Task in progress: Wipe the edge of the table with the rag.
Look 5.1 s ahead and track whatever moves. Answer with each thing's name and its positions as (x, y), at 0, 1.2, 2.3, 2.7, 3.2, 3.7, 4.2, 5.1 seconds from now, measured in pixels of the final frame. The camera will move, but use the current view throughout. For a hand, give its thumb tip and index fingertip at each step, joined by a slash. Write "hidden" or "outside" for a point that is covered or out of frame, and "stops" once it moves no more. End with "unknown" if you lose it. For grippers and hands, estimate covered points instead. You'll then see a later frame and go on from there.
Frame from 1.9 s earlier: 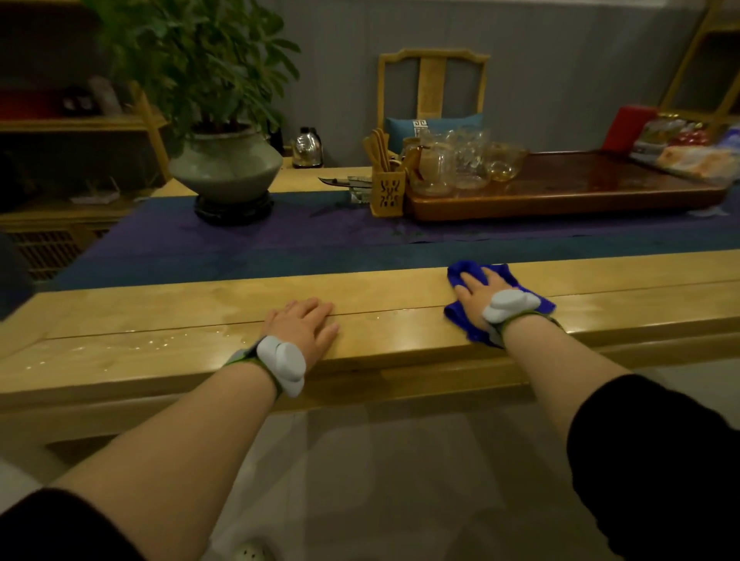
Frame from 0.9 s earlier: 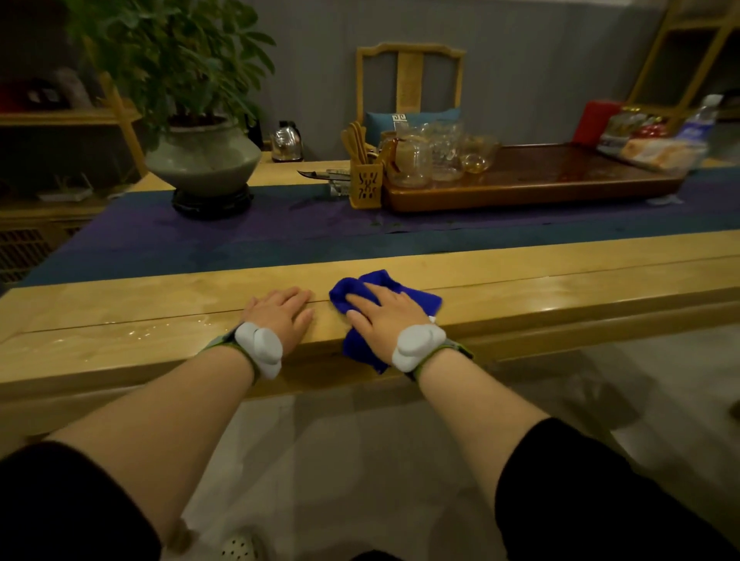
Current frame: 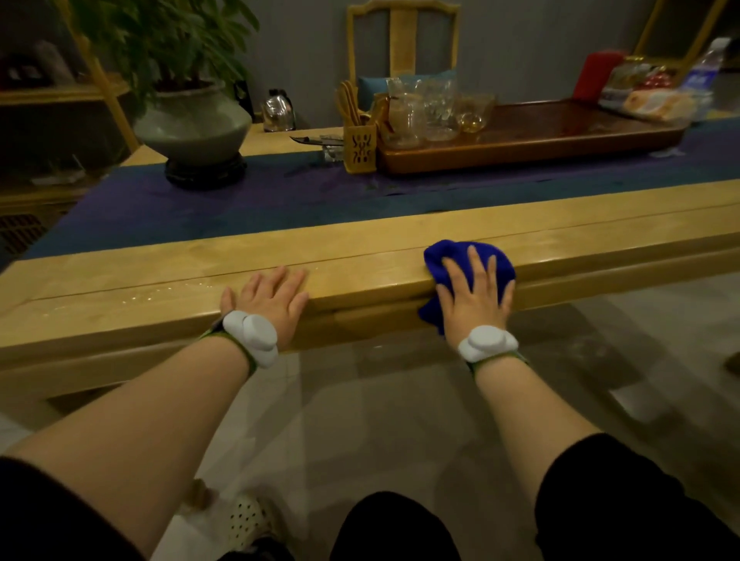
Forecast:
blue rag: (466, 280) (431, 314) (371, 323) (390, 304) (390, 302) (350, 301) (314, 300) (356, 272)
left hand: (303, 289)/(301, 264) (302, 291)/(300, 267) (302, 291)/(302, 267) (303, 292)/(301, 267) (279, 295)/(283, 265) (224, 301)/(220, 273) stops
right hand: (441, 286)/(447, 257) (409, 324)/(439, 296) (345, 343)/(372, 303) (358, 328)/(386, 284) (381, 322)/(380, 279) (326, 293)/(339, 266) (286, 317)/(286, 274) (370, 253)/(356, 225)

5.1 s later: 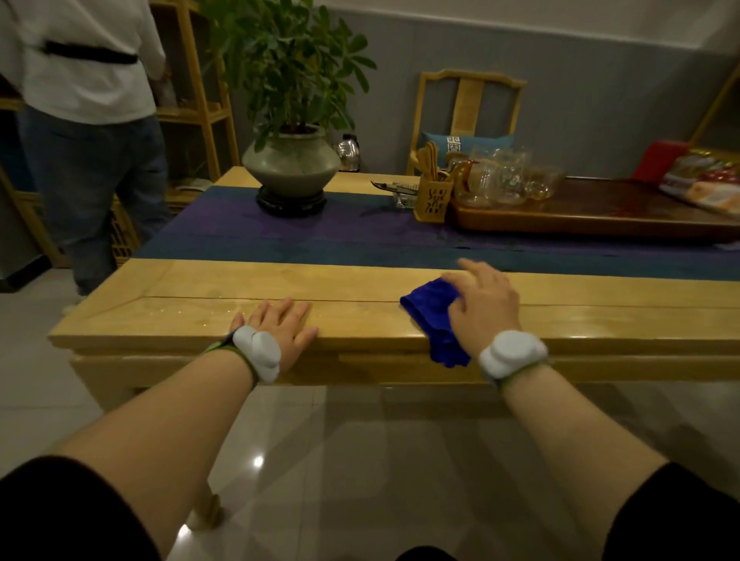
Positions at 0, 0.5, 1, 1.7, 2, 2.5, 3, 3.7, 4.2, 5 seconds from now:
blue rag: (439, 317) (396, 304) (445, 302) (402, 287) (398, 281) (369, 303) (362, 326) (355, 331) (419, 364) (376, 348)
left hand: (313, 325)/(306, 299) (314, 325)/(305, 297) (314, 324)/(305, 298) (313, 325)/(306, 296) (313, 325)/(306, 296) (313, 324)/(305, 298) (309, 323)/(304, 298) (245, 355)/(250, 315) stops
right hand: (456, 302)/(445, 274) (375, 322)/(372, 299) (432, 311)/(440, 290) (385, 285)/(389, 267) (387, 285)/(387, 269) (362, 304)/(356, 284) (346, 342)/(352, 313) (365, 381)/(343, 336) (439, 409)/(407, 370) (391, 401)/(361, 355)

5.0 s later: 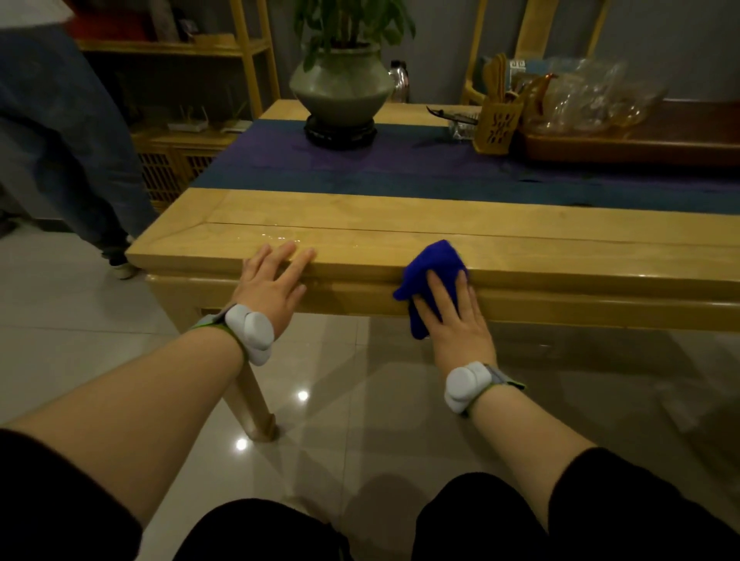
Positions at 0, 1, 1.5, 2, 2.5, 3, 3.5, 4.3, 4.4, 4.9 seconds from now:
blue rag: (431, 282) (405, 260) (365, 246) (386, 240) (433, 227) (358, 212) (310, 215) (362, 251) (409, 255) (326, 255)
left hand: (301, 281)/(308, 243) (300, 279)/(307, 243) (299, 274)/(303, 239) (270, 251)/(268, 222) (250, 266)/(249, 223) (255, 245)/(246, 220) (254, 245)/(245, 220) stops
right hand: (444, 336)/(416, 288) (424, 261)/(411, 237) (334, 260)/(332, 232) (369, 239)/(373, 221) (424, 239)/(428, 213) (362, 214)/(355, 191) (306, 218)/(298, 198) (355, 262)/(351, 229) (402, 270)/(399, 233) (320, 280)/(305, 232)

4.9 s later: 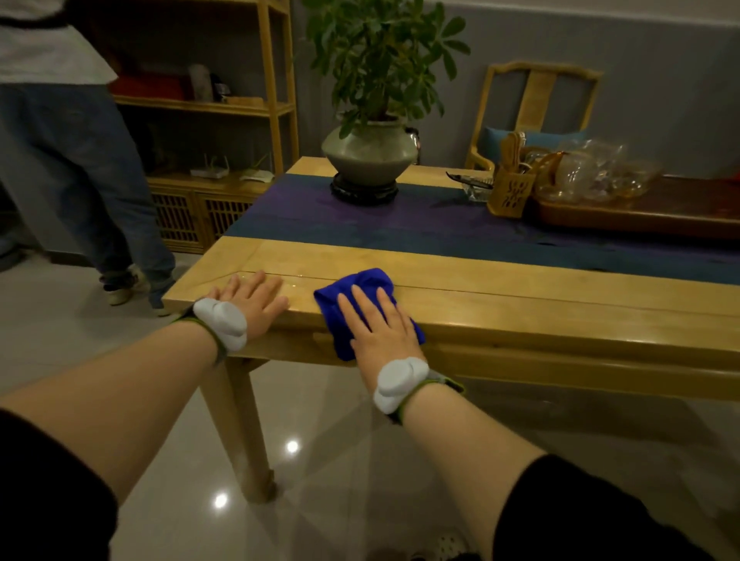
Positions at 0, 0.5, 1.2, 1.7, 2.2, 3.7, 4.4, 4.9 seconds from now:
blue rag: (360, 310) (371, 318) (405, 327) (410, 335) (322, 330) (325, 295) (313, 291) (359, 285)
left hand: (282, 298)/(276, 276) (242, 324)/(244, 288) (233, 328)/(239, 286) (229, 329)/(238, 285) (224, 330)/(240, 287) (215, 344)/(244, 288) (214, 344)/(245, 290) (218, 328)/(243, 285)
right hand: (352, 334)/(342, 287) (396, 362)/(352, 325) (444, 376)/(390, 341) (465, 378)/(405, 346) (345, 369)/(299, 344) (304, 315)/(308, 282) (302, 309)/(292, 273) (346, 317)/(343, 275)

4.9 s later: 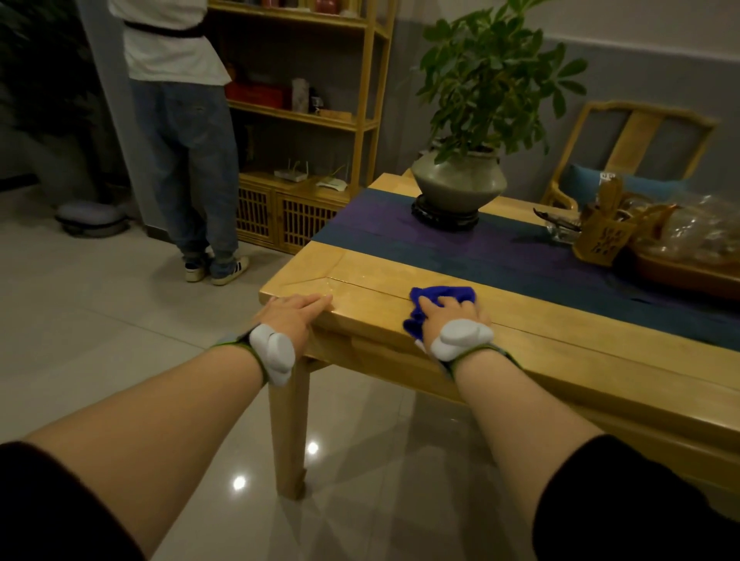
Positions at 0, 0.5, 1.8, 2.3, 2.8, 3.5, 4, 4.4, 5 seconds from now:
blue rag: (438, 310) (460, 309) (398, 277) (382, 288) (375, 299) (376, 298) (361, 278) (364, 267) (354, 270)
left hand: (301, 327)/(329, 291) (319, 304)/(325, 278) (327, 297)/(299, 267) (325, 294)/(300, 267) (315, 290)/(300, 270) (312, 290)/(301, 269) (309, 292)/(300, 268) stops
right hand: (422, 340)/(423, 297) (458, 336)/(448, 291) (407, 294)/(390, 264) (388, 306)/(372, 275) (368, 307)/(360, 285) (371, 308)/(362, 286) (353, 283)/(350, 264) (355, 270)/(358, 253) (356, 275)/(345, 259)

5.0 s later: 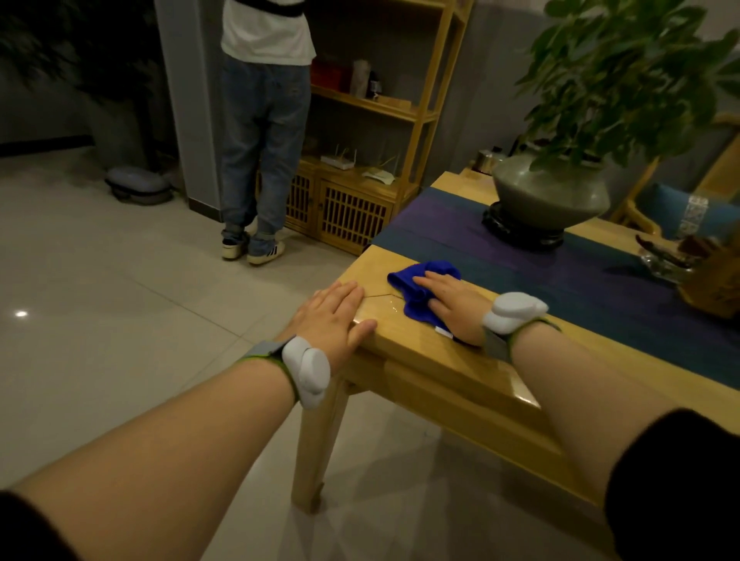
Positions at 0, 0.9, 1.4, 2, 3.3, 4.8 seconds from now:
blue rag: (424, 289) (408, 327) (410, 334) (376, 324) (335, 303) (331, 344)
left hand: (372, 317)/(363, 281) (337, 310)/(317, 283) (312, 293)/(319, 289) (293, 276)/(328, 296) (272, 299)/(319, 322) (266, 327)/(306, 342)
right hand: (427, 297)/(414, 274) (390, 363)/(395, 295) (421, 369)/(392, 313) (376, 355)/(366, 308) (328, 315)/(314, 283) (345, 384)/(307, 359)

